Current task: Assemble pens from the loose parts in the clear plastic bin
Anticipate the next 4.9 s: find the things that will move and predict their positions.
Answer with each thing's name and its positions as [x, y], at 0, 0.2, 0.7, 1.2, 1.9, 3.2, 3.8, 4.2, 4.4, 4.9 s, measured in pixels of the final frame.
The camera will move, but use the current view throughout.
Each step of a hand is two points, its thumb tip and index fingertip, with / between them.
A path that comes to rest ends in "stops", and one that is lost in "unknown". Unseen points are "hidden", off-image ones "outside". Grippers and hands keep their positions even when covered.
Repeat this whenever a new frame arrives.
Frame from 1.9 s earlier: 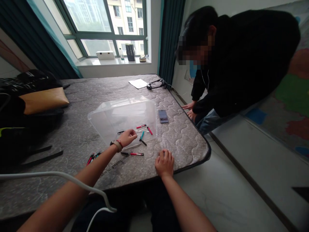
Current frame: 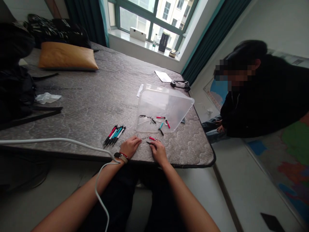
black pen grip section: [149, 143] [146, 144] [146, 144] [137, 141] [139, 139] stops
right hand: [152, 146]/[149, 144] [150, 146]/[147, 144] [148, 146]/[146, 144] [147, 139]/[146, 138] [142, 124]/[141, 124] [145, 138]/[143, 137] [154, 133]/[152, 133] [153, 140]/[154, 138] [152, 141]/[152, 138] [156, 142]/[156, 140]

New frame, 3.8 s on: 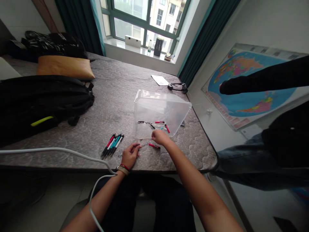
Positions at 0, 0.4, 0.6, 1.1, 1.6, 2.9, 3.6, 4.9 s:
right hand: [153, 139]/[151, 139] [153, 147]/[153, 144] [151, 147]/[152, 144] [156, 149]/[156, 147] [158, 148]/[159, 148] [162, 140]/[161, 138] [161, 147]/[161, 144] [161, 150]/[158, 149]

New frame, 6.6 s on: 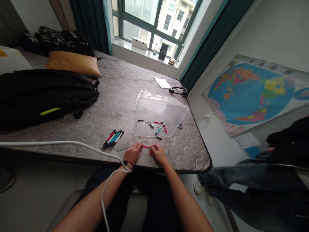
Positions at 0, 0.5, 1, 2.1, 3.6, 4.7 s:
red pen barrel: [146, 147] [147, 146] [147, 147] [162, 141] [140, 145] hidden
right hand: [150, 147]/[150, 148] [151, 145]/[151, 151] [151, 148]/[151, 147] [167, 146]/[165, 144] unknown

